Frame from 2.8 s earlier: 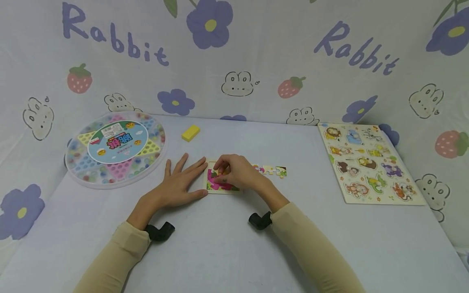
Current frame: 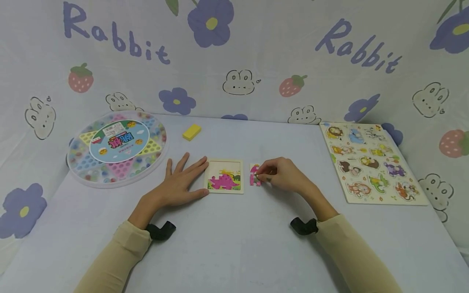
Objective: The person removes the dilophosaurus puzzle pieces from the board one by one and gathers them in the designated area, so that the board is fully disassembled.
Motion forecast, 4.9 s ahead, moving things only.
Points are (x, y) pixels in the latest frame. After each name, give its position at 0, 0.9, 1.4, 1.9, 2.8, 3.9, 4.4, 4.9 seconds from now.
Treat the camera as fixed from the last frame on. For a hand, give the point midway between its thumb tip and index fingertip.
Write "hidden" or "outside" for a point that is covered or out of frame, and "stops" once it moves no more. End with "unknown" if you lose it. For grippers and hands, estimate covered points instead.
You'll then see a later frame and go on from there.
right hand: (260, 175) (260, 175) (253, 171) (235, 170) (232, 170) stops

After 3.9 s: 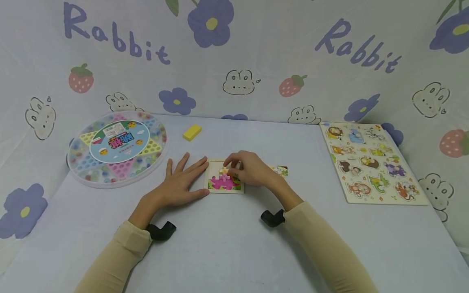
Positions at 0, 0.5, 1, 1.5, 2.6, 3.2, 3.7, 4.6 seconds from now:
pink and yellow jigsaw piece: (225, 175) (225, 175) (225, 175) (231, 172) (269, 179) stops
right hand: (231, 168) (230, 167) (232, 167) (238, 164) (273, 172) stops

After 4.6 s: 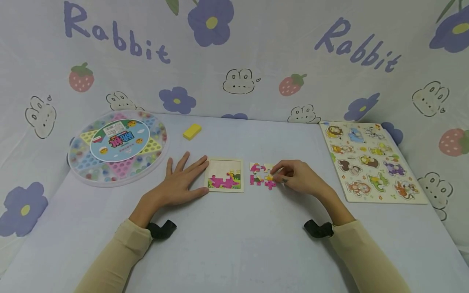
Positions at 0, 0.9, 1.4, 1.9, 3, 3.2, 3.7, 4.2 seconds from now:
right hand: (274, 174) (251, 172) (238, 174) stops

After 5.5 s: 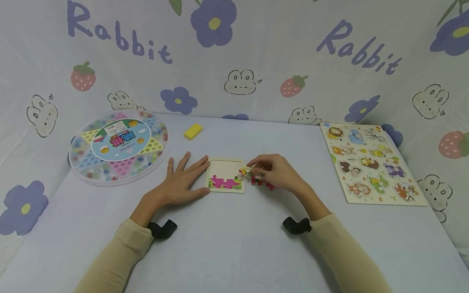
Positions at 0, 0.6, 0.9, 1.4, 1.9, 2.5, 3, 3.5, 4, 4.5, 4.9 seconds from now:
green and yellow jigsaw piece: (246, 171) (273, 175) (279, 179) (283, 183) stops
right hand: (252, 168) (275, 172) (283, 174) (287, 177) (286, 177) (285, 178) (286, 177) (280, 172) (254, 174) (232, 176) (225, 176)

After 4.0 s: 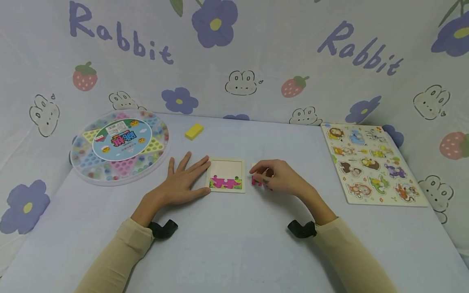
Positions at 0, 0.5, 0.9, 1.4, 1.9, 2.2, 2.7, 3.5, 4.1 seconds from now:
right hand: (255, 174) (233, 176) (226, 176) (224, 176) (224, 176) (224, 176) (223, 176) (223, 174) (231, 171)

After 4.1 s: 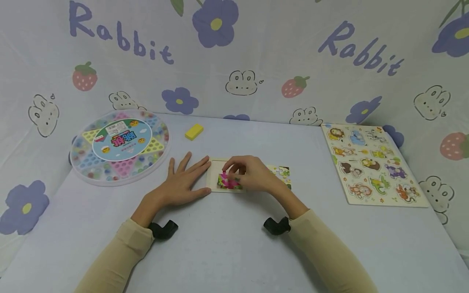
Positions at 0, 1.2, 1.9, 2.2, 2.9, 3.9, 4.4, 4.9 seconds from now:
pink and green jigsaw corner piece: (224, 180) (256, 193) (257, 193) (257, 195) stops
right hand: (231, 172) (260, 184) (261, 186) (260, 186) (260, 186) (239, 181) stops

